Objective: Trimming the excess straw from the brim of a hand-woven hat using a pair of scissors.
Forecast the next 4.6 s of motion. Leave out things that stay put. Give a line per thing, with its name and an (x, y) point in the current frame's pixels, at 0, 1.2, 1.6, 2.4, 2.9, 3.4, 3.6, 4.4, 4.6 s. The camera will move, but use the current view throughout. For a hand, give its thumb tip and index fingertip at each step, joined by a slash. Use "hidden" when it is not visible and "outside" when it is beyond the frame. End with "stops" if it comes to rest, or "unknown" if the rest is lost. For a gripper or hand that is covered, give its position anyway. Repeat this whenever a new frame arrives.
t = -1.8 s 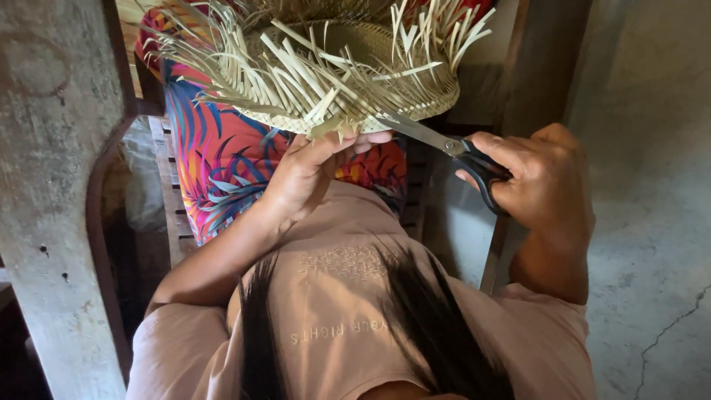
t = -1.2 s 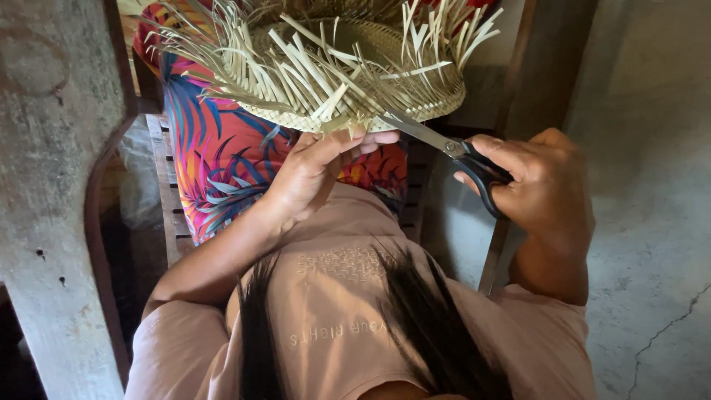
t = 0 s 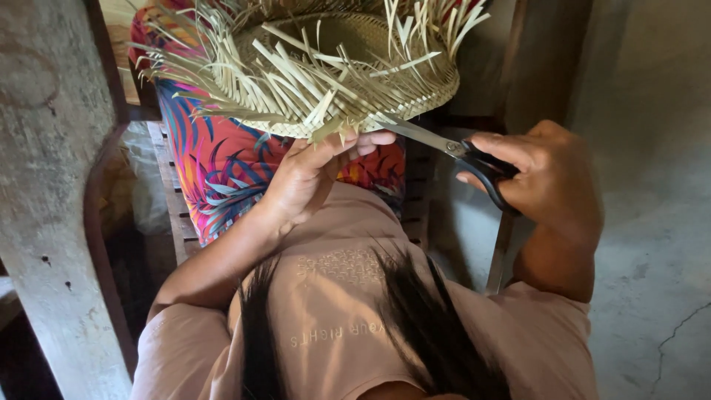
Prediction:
woven straw hat: (328, 67) (323, 65) (323, 66) (324, 51) outside outside outside (272, 7) (273, 10)
black-handled scissors: (460, 150) (457, 129) (453, 139) (440, 127) (433, 77) (387, 57) (364, 62) (400, 88) (399, 89)
left hand: (339, 139)/(361, 144) (350, 135)/(357, 148) (347, 135)/(360, 141) (351, 107)/(374, 124) (343, 24)/(344, 31) (291, 35)/(303, 32) outside/(284, 16) (337, 47)/(345, 60) (339, 48)/(344, 62)
right hand: (458, 172)/(473, 148) (457, 164)/(468, 118) (450, 167)/(462, 130) (438, 151)/(446, 122) (415, 117)/(425, 83) (371, 94)/(390, 50) (343, 100)/(352, 61) (391, 114)/(406, 77) (391, 118)/(404, 81)

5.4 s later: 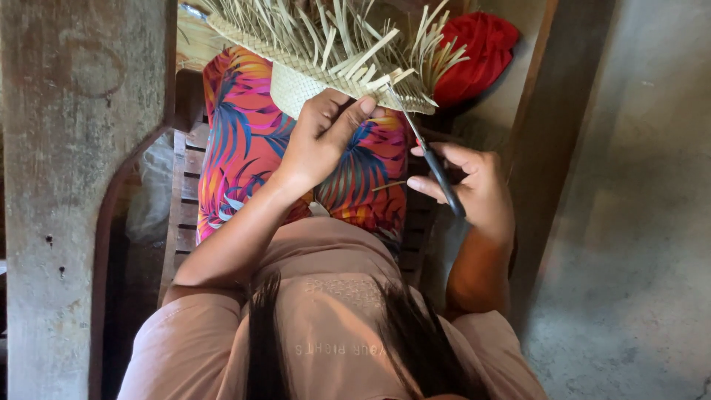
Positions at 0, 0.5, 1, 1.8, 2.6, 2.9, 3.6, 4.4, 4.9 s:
woven straw hat: (320, 61) (322, 65) (483, 84) (306, 76) (296, 84) (303, 90) (299, 95) stops
black-handled scissors: (428, 153) (429, 148) (516, 202) (415, 166) (412, 171) (410, 173) (409, 173) (405, 171) (411, 162)
left hand: (374, 102)/(361, 129) (378, 103)/(377, 122) (527, 152)/(522, 154) (360, 117)/(349, 144) (339, 121)/(320, 166) (354, 132)/(332, 173) (350, 138)/(336, 172) (350, 143)/(332, 175) (344, 140)/(360, 152)
right hand: (411, 184)/(416, 152) (419, 168)/(434, 139) (482, 215)/(510, 199) (402, 193)/(419, 158) (398, 194)/(408, 164) (392, 195)/(403, 164) (393, 198)/(396, 168) (390, 193)/(395, 166) (396, 196)/(406, 161)

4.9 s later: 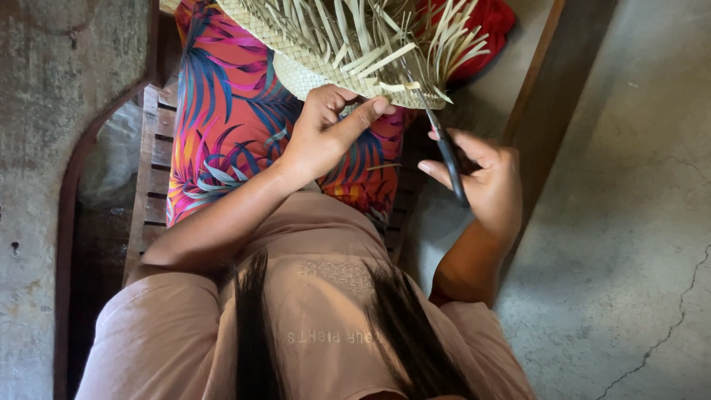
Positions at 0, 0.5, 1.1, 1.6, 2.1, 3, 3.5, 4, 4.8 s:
black-handled scissors: (439, 133) (441, 146) (434, 147) (430, 149) (427, 148) (439, 151) (441, 159) (436, 155) (431, 155)
left hand: (384, 103)/(394, 118) (389, 105)/(372, 140) (385, 111)/(377, 135) (388, 109)/(365, 143) (388, 113)/(370, 147) (388, 107)/(384, 133) (388, 108)/(384, 134) (397, 107)/(381, 138) (389, 115)/(354, 144)
right hand: (419, 167)/(433, 132) (426, 168)/(438, 145) (422, 169)/(431, 144) (415, 169)/(426, 144) (408, 174)/(420, 143) (425, 173)/(441, 148) (426, 182)/(443, 157) (420, 177)/(438, 152) (416, 182)/(428, 154)

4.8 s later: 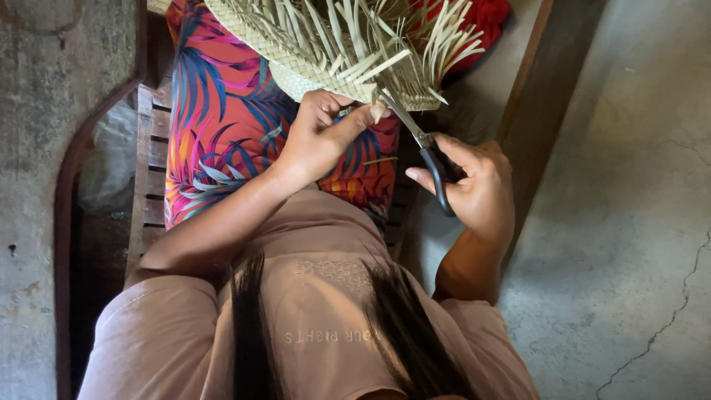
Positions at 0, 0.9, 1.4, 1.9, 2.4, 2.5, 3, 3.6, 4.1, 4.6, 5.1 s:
woven straw hat: (330, 49) (332, 51) (333, 50) (333, 42) (339, 52) (341, 44) (359, 44) (340, 55) (339, 53) (350, 62) (341, 70)
black-handled scissors: (425, 144) (434, 146) (449, 126) (433, 112) (449, 86) (498, 72) (436, 127) (455, 105) (462, 100) (464, 115) (454, 115)
left hand: (381, 106)/(347, 136) (384, 107)/(336, 147) (378, 106)/(353, 134) (349, 104)/(355, 106) (329, 114)/(326, 119) (315, 104)/(306, 114) (358, 118)/(355, 116) (354, 146)/(343, 134) (352, 131)/(354, 134) (387, 144)/(377, 111) (381, 158)/(374, 123)
right hand: (411, 173)/(422, 144) (420, 165)/(432, 140) (418, 157)/(435, 129) (395, 115)/(437, 79) (409, 97)/(433, 74) (462, 68)/(489, 55) (381, 133)/(415, 94) (388, 115)/(425, 105) (403, 111)/(421, 102) (406, 107)/(428, 105) (410, 117)/(425, 122)

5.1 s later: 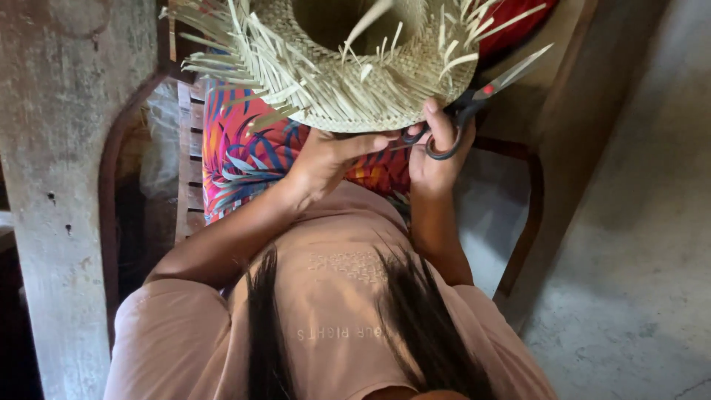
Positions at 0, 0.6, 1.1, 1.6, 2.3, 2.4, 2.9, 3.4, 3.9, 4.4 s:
woven straw hat: (353, 53) (362, 50) (361, 46) (349, 48) (355, 36) (354, 36) (351, 39) stops
black-handled scissors: (480, 96) (462, 104) (468, 88) (477, 77) (444, 148) (435, 147) (425, 146) (427, 148) (431, 149) (433, 155)
left hand: (393, 145)/(388, 108) (361, 122)/(366, 121) (380, 125)/(375, 123) (345, 106)/(346, 95) (360, 87)/(350, 108) (362, 85)/(356, 106) (356, 90)/(332, 119) (375, 94)/(369, 97) (363, 100)/(359, 101) (372, 96)/(341, 116)
right hand: (430, 100)/(448, 104) (387, 116)/(420, 105) (421, 94)/(438, 95) (437, 85)/(450, 83) (420, 169)/(444, 136) (415, 170)/(435, 135) (410, 173)/(428, 135) (411, 174)/(429, 138) (412, 174)/(431, 135) (411, 181)/(424, 145)

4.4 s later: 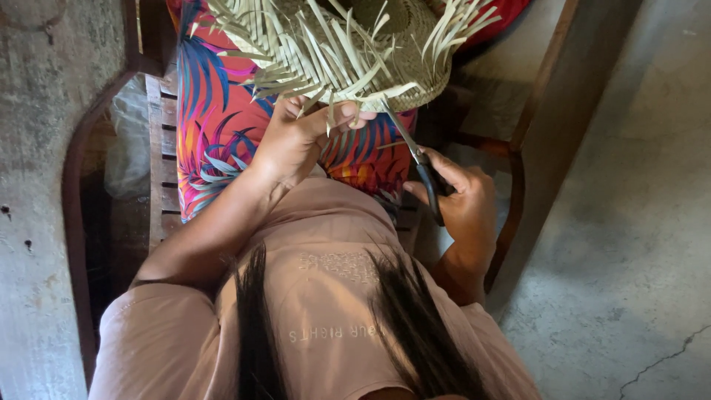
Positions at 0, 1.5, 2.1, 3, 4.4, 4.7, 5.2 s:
black-handled scissors: (421, 160) (421, 153) (419, 155) (426, 149) (445, 146) (445, 147) (440, 149)
left hand: (363, 104)/(330, 124) (363, 107)/(353, 122) (362, 109)/(357, 122) (355, 105)/(298, 111) (376, 102)/(334, 127) (380, 100)/(329, 135) (384, 95)/(328, 138)
right hand: (399, 186)/(412, 150) (398, 180)/(412, 145) (396, 175)/(410, 143) (409, 184)/(412, 147) (432, 165)/(447, 131) (431, 170)/(449, 134) (425, 172)/(439, 140)

